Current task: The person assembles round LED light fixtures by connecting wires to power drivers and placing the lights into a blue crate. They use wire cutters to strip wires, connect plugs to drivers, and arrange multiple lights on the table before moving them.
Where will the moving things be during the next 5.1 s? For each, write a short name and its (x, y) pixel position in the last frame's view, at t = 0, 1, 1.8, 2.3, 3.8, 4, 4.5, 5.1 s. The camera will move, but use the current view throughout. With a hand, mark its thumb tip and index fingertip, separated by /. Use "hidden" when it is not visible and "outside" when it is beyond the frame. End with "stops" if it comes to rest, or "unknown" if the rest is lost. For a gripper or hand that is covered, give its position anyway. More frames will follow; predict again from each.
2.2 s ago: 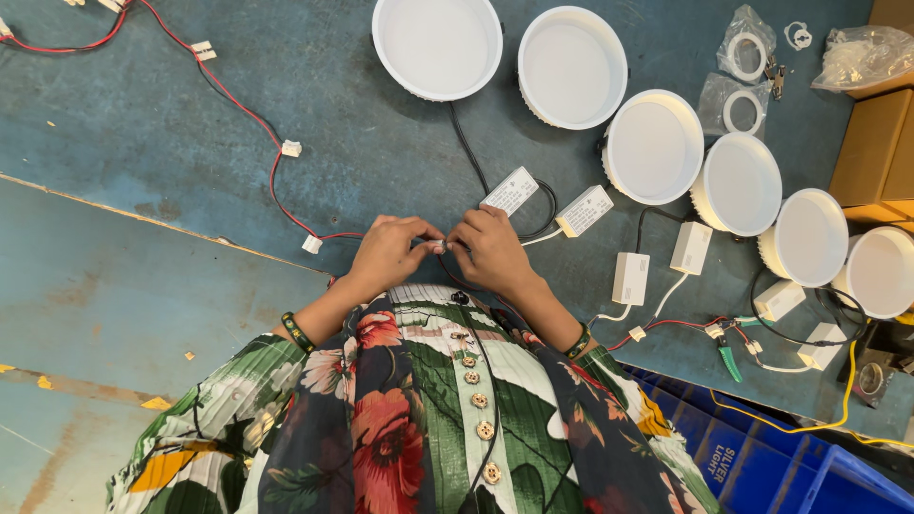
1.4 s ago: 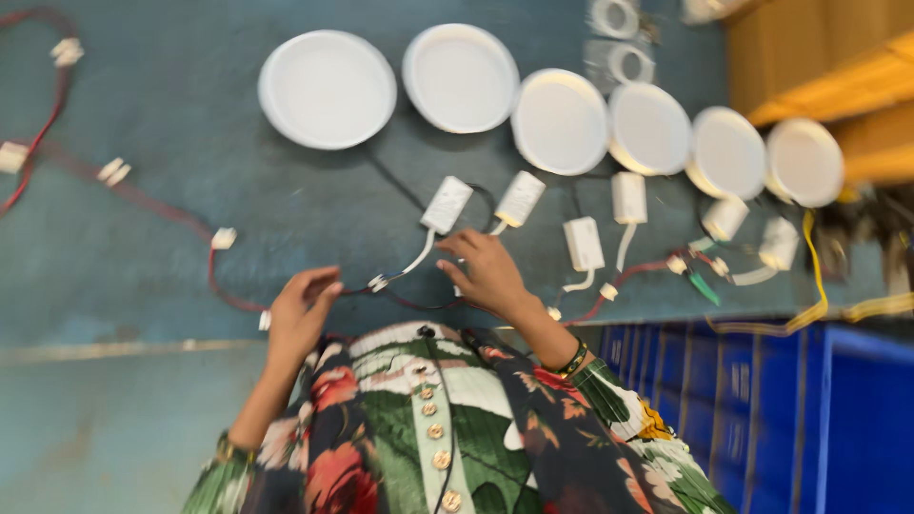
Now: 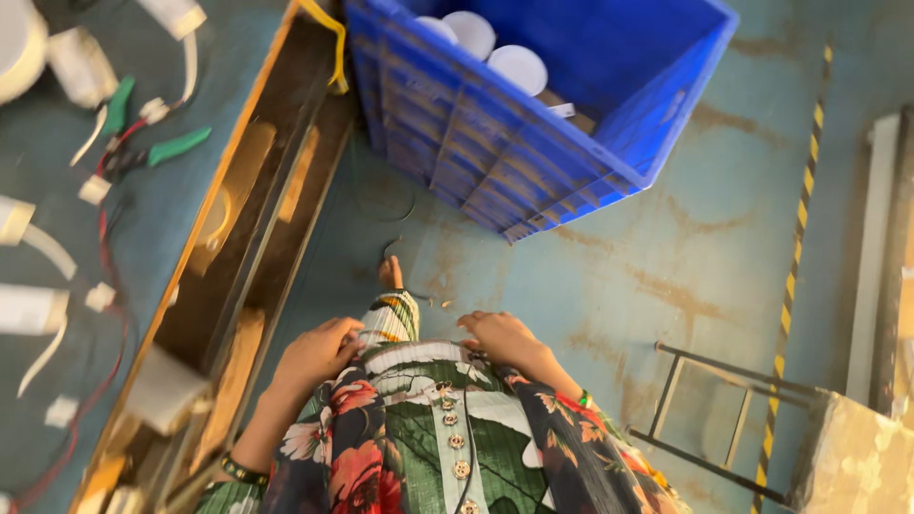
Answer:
round white LED light: hidden (551, 133) (551, 133) (547, 143) (628, 95) (624, 98) (625, 87) outside
round white LED light: hidden (528, 152) (528, 152) (528, 152) (513, 158) (512, 158) (523, 126) (417, 133)
white LED driver box with leads: hidden (559, 109) (559, 109) (559, 109) (611, 68) (607, 74) (558, 65) (497, 53)
left hand: (360, 342)/(356, 327) (464, 99)/(471, 97) (476, 97)/(470, 97) (433, 159)/(432, 155) (514, 161)/(496, 175) (512, 171)/(503, 184) (508, 120)/(493, 119) (374, 202)/(359, 186)
right hand: (464, 344)/(460, 322) (552, 176)/(554, 163) (558, 144)/(552, 158) (547, 152)/(541, 161) (674, 100)/(663, 111) (671, 105)/(660, 115) (666, 94)/(653, 113) outside

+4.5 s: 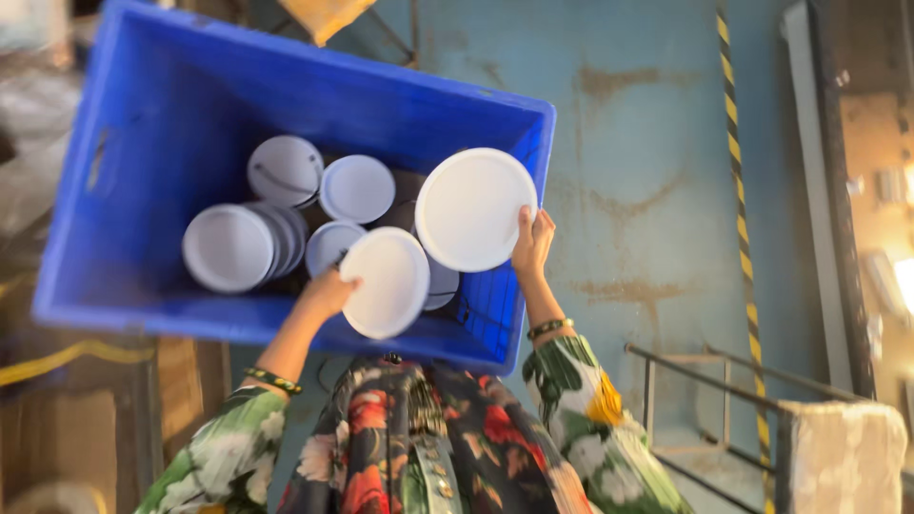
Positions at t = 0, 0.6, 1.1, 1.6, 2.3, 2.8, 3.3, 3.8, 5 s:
round white LED light: (476, 208) (461, 29) outside outside hidden outside outside stops
round white LED light: (384, 281) outside outside outside hidden outside outside outside outside
white LED driver box with leads: (391, 212) (307, 254) (170, 505) outside outside outside outside stops
left hand: (366, 278)/(352, 272) outside outside outside unknown
right hand: (524, 205)/(520, 216) (500, 90)/(472, 74) outside unknown

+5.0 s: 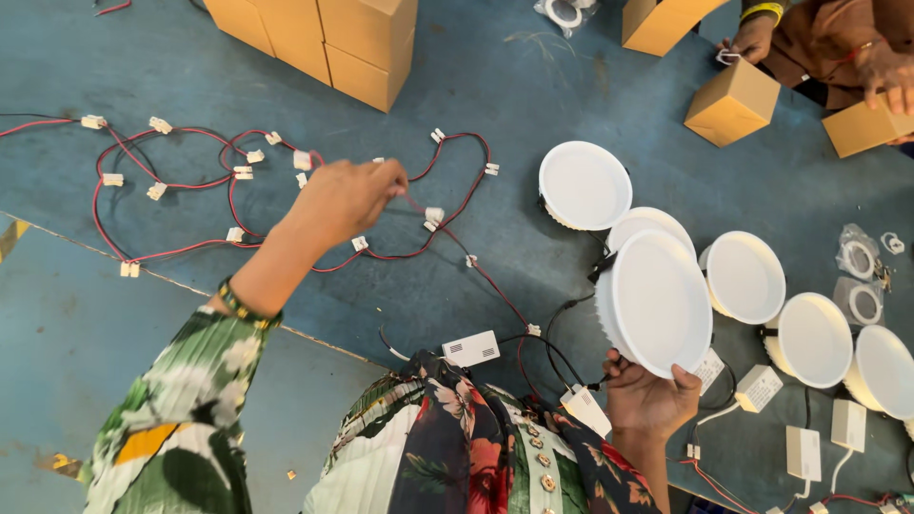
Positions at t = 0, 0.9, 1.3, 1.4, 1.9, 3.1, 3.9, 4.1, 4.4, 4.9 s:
round white LED light: (657, 303) (647, 312) (667, 323) (667, 326) (566, 255) (482, 148) stops
white LED driver box with leads: (586, 411) (586, 411) (586, 411) (586, 411) (586, 411) (586, 411) (565, 412) (580, 413) (576, 397) (559, 390)
white LED driver box with leads: (471, 348) (471, 348) (471, 348) (471, 348) (471, 357) (452, 344) (380, 214) (398, 224) stops
red-black wire with white connectors: (360, 244) (321, 225) (272, 226) (260, 226) (248, 227) (427, 301) stops
left hand: (393, 191)/(389, 188) (388, 180)/(387, 162) (295, 180)/(291, 167) (274, 179)/(269, 165) (85, 75)/(73, 70) (395, 370)/(414, 331) (347, 203)/(351, 190) (396, 248)/(399, 235) (538, 348)/(552, 335) (555, 330)/(559, 328)
right hand: (678, 367)/(659, 323) (676, 369)/(657, 322) (692, 377)/(675, 331) (687, 381)/(673, 335) (585, 316)/(566, 287) (551, 394)/(550, 384) (584, 459)/(601, 454) (605, 460)/(608, 457) (571, 391)/(573, 378) (575, 408)/(578, 396)

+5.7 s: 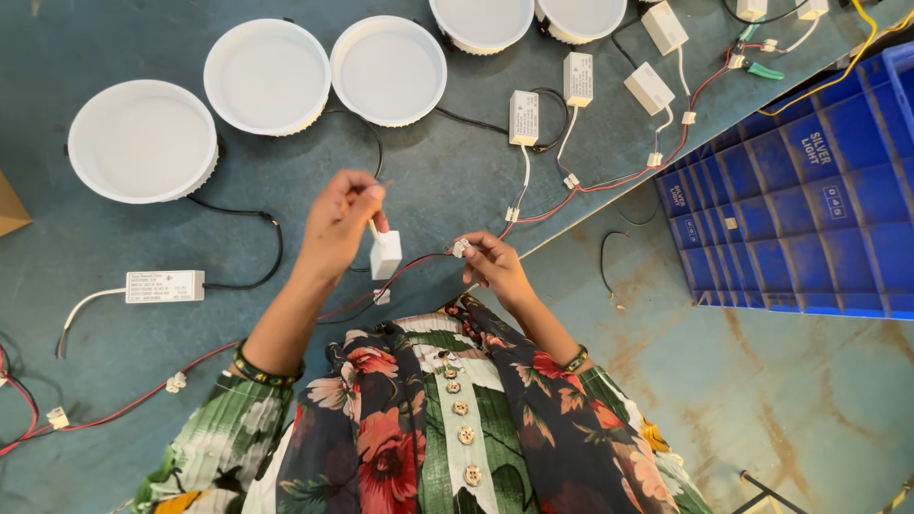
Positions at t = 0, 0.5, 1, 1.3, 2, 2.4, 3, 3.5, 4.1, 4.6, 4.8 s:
white LED driver box with leads: (386, 254) hidden hidden hidden hidden hidden (366, 270) hidden hidden hidden hidden
red-black wire with white connectors: (381, 293) (388, 303) (389, 307) stops
left hand: (382, 196)/(384, 196) (435, 250)/(433, 246) (436, 252)/(430, 246) (439, 240)/(432, 235) (441, 248)/(432, 242) (444, 251)/(434, 243) (445, 251)/(441, 243) (446, 251)/(446, 248) (441, 263)/(430, 255) stops
right hand: (466, 248)/(458, 244) (465, 259)/(455, 248) (462, 258)/(452, 246) (466, 245)/(455, 242) (456, 259)/(452, 253) stops

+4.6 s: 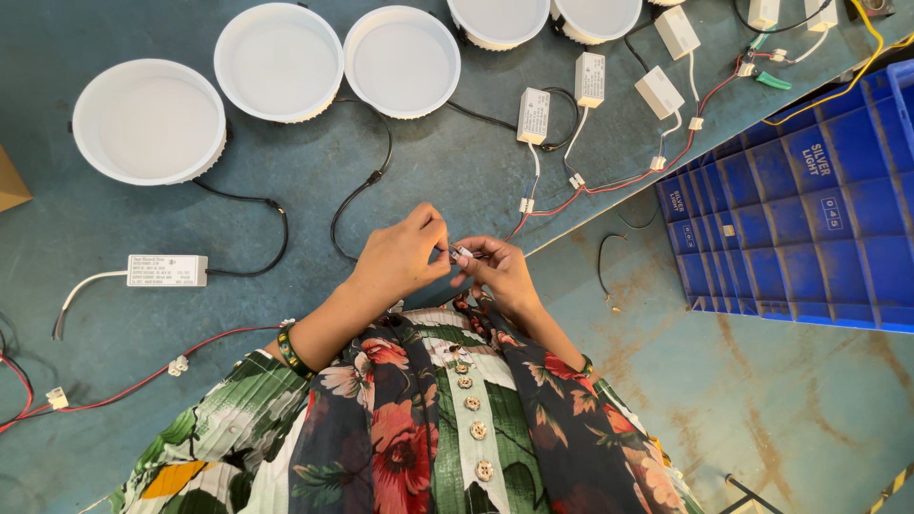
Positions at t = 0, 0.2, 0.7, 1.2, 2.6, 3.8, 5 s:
white LED driver box with leads: hidden hidden hidden (444, 265) (397, 270) stops
white LED driver box with leads: (167, 271) (167, 271) (167, 271) (167, 271) (167, 271) (179, 260) (317, 213)
red-black wire with white connectors: (396, 303) (397, 302) (397, 304) (301, 324) (318, 312) (323, 301) (356, 326)
left hand: (446, 254)/(435, 247) (447, 255)/(435, 246) (443, 255)/(436, 242) (454, 256)/(452, 232) (124, 314)/(101, 306) (170, 303)/(162, 298) (379, 269)/(376, 264)
right hand: (462, 260)/(456, 249) (460, 256)/(455, 243) (457, 256)/(452, 243) (476, 247)/(473, 236) (423, 303)/(423, 290) (437, 294)/(410, 282) (427, 288)/(418, 281)

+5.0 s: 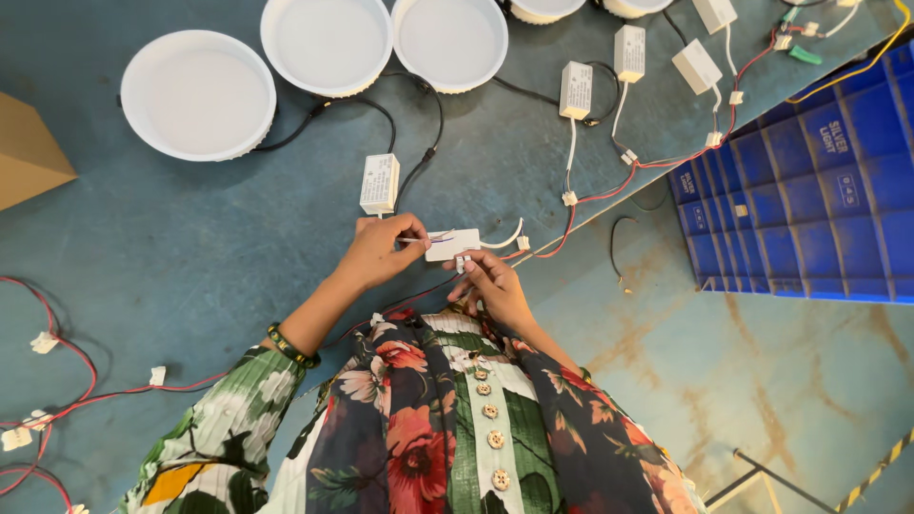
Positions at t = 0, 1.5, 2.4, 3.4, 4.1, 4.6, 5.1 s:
white LED driver box with leads: (378, 184) (380, 200) (382, 202) stops
red-black wire with white connectors: (400, 303) (401, 296) (399, 306) (403, 301) (415, 305) (424, 303) (429, 302)
left hand: (427, 244)/(421, 239) (443, 254)/(435, 247) (443, 267)/(436, 261) (432, 248)/(433, 238) (432, 279)/(430, 271) (443, 285)/(434, 266) (439, 287)/(437, 271)
right hand: (471, 264)/(459, 258) (457, 272)/(455, 260) (445, 276)/(448, 266) (456, 268)/(452, 264) (443, 287)/(448, 283) stops

